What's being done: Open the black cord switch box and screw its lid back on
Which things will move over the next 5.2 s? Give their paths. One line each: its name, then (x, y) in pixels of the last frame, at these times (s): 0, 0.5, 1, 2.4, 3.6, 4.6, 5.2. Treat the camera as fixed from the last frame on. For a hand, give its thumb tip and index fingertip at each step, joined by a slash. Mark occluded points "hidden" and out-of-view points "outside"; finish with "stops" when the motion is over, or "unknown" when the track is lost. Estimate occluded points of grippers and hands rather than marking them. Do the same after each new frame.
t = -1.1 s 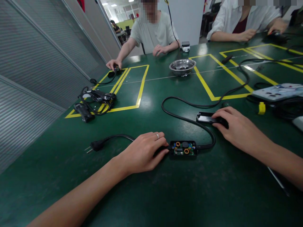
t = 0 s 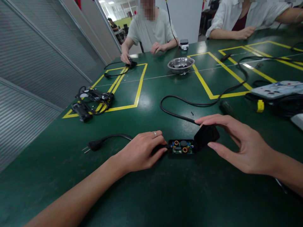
black switch box lid: (206, 136) (205, 139) (192, 140) (187, 144) (187, 144) (188, 142) (189, 141)
black switch box base: (181, 151) (182, 151) (181, 151) (186, 152) (190, 152) hidden hidden
long screwdriver with dark green handle: (227, 109) (227, 109) (227, 109) (241, 128) (247, 99) (247, 103) (257, 105)
small black screw: (192, 113) (192, 113) (192, 113) (192, 113) (193, 114) (189, 123) (194, 135)
left hand: (165, 149)/(167, 147) (165, 149)/(166, 147) (165, 149)/(166, 147) (184, 175)/(192, 143) (177, 161)/(191, 151) (179, 156)/(194, 147) (182, 158)/(195, 149)
right hand: (212, 146)/(203, 124) (211, 147)/(196, 128) (203, 154)/(189, 128) (223, 116)/(236, 117) (255, 89)/(261, 85) (255, 92)/(261, 89) (270, 90)/(264, 91)

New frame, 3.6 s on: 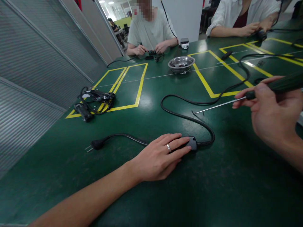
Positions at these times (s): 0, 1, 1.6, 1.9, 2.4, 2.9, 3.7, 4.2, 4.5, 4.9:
long screwdriver with dark green handle: (247, 97) (247, 101) (257, 103) (259, 104) (260, 103) (255, 105) (253, 106) (260, 103) (253, 104) (255, 103)
small black screw: (193, 113) (189, 122) (194, 133) (196, 136) stops
left hand: (178, 160)/(191, 149) (179, 154)/(195, 146) (182, 157)/(195, 147) (182, 156)/(195, 147) (183, 157)/(194, 147) (183, 157)/(195, 147) (186, 156)/(197, 145) (184, 157)/(196, 148) stops
right hand: (254, 86)/(260, 83) (254, 90)/(260, 87) (269, 87)/(263, 88) (268, 89)/(266, 89) (272, 87)/(267, 88) (263, 90)/(262, 92) (263, 90)/(262, 93) (273, 87)/(268, 89) (262, 85)/(259, 91) (286, 83)/(262, 83)

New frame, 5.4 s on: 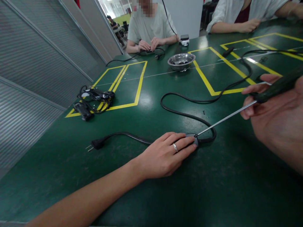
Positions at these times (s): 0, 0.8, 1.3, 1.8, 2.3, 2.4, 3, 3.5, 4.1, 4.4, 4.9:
long screwdriver with dark green handle: (256, 102) (261, 103) (266, 106) (264, 107) (263, 106) (266, 107) (255, 102) (266, 92) (253, 98) (241, 108) (234, 111)
small black screw: (204, 113) (204, 113) (204, 113) (204, 113) (204, 113) (204, 113) (204, 113) (204, 113) (190, 122) (182, 141) (180, 143)
left hand: (185, 157)/(197, 147) (184, 156)/(196, 147) (185, 157)/(197, 147) (185, 157)/(196, 146) (185, 157)/(197, 147) (185, 157)/(197, 146) (185, 156)/(198, 146) (178, 154)/(189, 146) (176, 153)/(178, 137) stops
right hand: outside/(265, 78) outside/(287, 76) outside/(287, 84) outside/(285, 90) outside/(283, 87) outside/(291, 86) (278, 86)/(266, 83) (296, 75)/outside (278, 80)/(269, 83) (258, 91)/(248, 95) (248, 94)/(240, 98)

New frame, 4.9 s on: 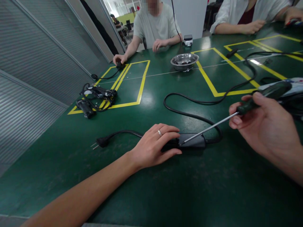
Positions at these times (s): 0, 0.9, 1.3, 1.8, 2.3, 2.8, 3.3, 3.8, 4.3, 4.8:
long screwdriver with dark green handle: (238, 112) (233, 113) (238, 112) (247, 121) (243, 116) (244, 118) (242, 116) (239, 113) stops
right hand: (254, 95)/(245, 100) (250, 96)/(240, 100) (259, 95)/(246, 98) (264, 102)/(263, 108) (274, 100)/(257, 98) (276, 100)/(258, 89) (260, 100)/(256, 105) (267, 99)/(251, 91) (268, 105)/(259, 82) (272, 102)/(263, 84)

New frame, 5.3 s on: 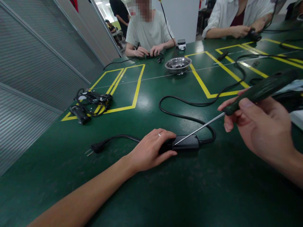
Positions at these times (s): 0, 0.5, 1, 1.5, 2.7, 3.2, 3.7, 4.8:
black switch box lid: (185, 141) (185, 142) (181, 147) (87, 141) (121, 132) (199, 114) (215, 103) (209, 111)
black switch box base: (185, 149) (184, 150) (175, 150) (91, 142) (123, 137) (103, 141) stops
circuit board with black power cord: hidden hidden hidden hidden hidden (103, 139) (103, 139) (86, 118)
long screwdriver with dark green handle: (225, 113) (240, 114) (240, 121) (243, 125) (242, 122) stops
left hand: (175, 154)/(177, 139) (179, 163)/(180, 139) (176, 155)/(182, 139) (96, 141)/(97, 132) (125, 139)/(124, 125) (167, 131)/(165, 107) (97, 128)/(97, 127) (95, 121)/(91, 116)
right hand: (239, 103)/(237, 96) (221, 102)/(222, 105) (226, 111)/(231, 112) (228, 111)/(233, 111) (196, 127)/(195, 108) (201, 114)/(196, 108) (219, 97)/(208, 97) (182, 128)/(175, 116)

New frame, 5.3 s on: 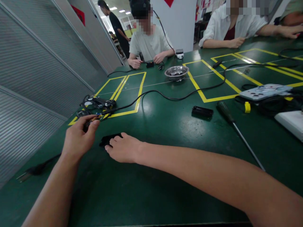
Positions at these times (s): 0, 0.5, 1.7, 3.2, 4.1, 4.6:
black switch box base: (109, 139) (180, 124) (182, 148) (181, 148) (179, 150) (179, 150)
circuit board with black power cord: (93, 120) (116, 123) (182, 143) (180, 143) (178, 146) (178, 146)
left hand: (99, 122)/(96, 116) (124, 125)/(118, 118) (178, 152)/(181, 138) (165, 147)/(168, 147) (173, 154)/(178, 143) (174, 155)/(178, 143)
right hand: (110, 150)/(110, 148) (185, 130)/(180, 129) (198, 142)/(192, 139) (198, 144)/(195, 144) (210, 124)/(203, 119) (210, 122)/(207, 114)

